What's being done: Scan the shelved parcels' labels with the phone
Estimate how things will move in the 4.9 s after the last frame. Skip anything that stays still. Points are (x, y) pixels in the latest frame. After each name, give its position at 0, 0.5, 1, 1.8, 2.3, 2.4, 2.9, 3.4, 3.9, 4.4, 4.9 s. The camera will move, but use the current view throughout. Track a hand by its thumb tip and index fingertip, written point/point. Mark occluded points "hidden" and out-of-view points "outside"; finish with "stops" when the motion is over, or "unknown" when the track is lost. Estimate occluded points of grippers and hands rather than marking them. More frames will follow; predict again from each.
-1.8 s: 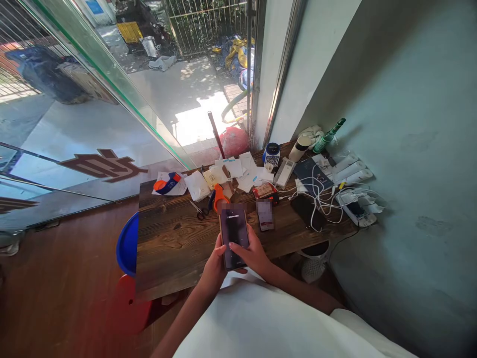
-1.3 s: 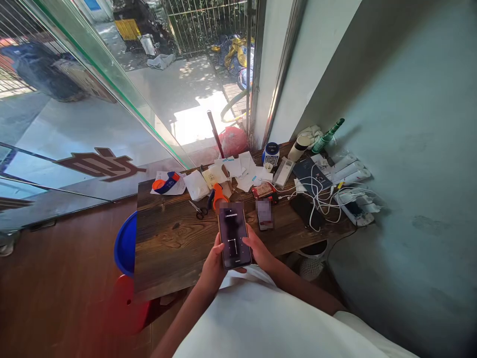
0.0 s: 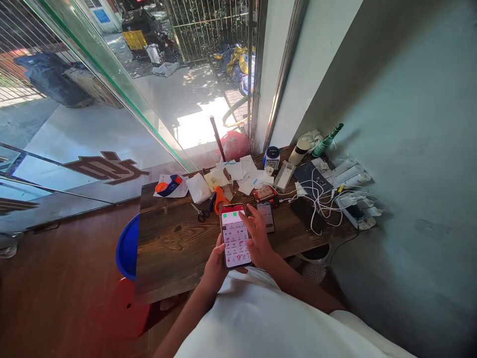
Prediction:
right hand: (248, 242)/(241, 214) (241, 246)/(244, 216) (246, 237)/(239, 221) (241, 266)/(236, 233) (246, 262)/(238, 235) (249, 260)/(241, 229) (250, 260)/(244, 227) (247, 240)/(238, 226) (244, 246)/(234, 235) (235, 253)/(234, 229) (244, 217)/(239, 230)

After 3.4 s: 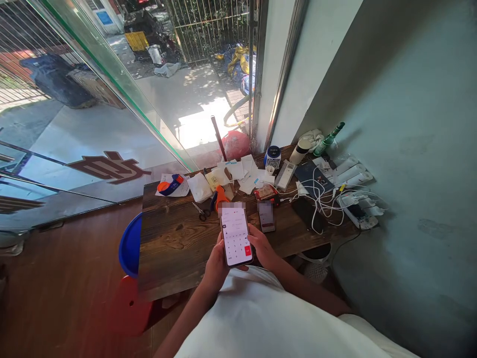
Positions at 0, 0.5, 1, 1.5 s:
right hand: (247, 237)/(239, 224) (245, 243)/(235, 232) (236, 250)/(235, 227) (244, 215)/(240, 228)

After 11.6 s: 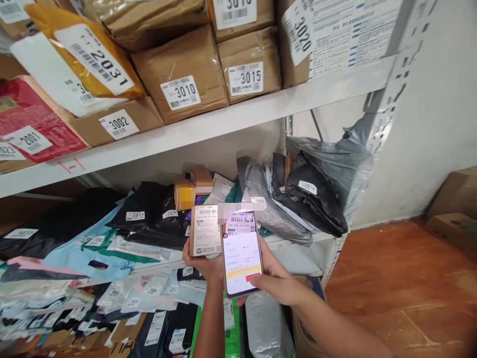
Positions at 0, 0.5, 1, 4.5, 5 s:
smartphone: (242, 255) (368, 240) outside hidden hidden
small cardboard box with white shipping label: hidden (266, 228) (372, 207) (219, 198) (218, 208)
right hand: (248, 284)/(246, 230) (405, 273)/(360, 221) outside/(451, 216) unknown

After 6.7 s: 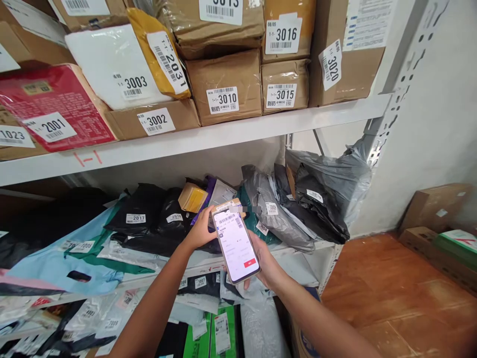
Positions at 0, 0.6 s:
right hand: (249, 235)/(235, 231) (232, 278)/(234, 234)

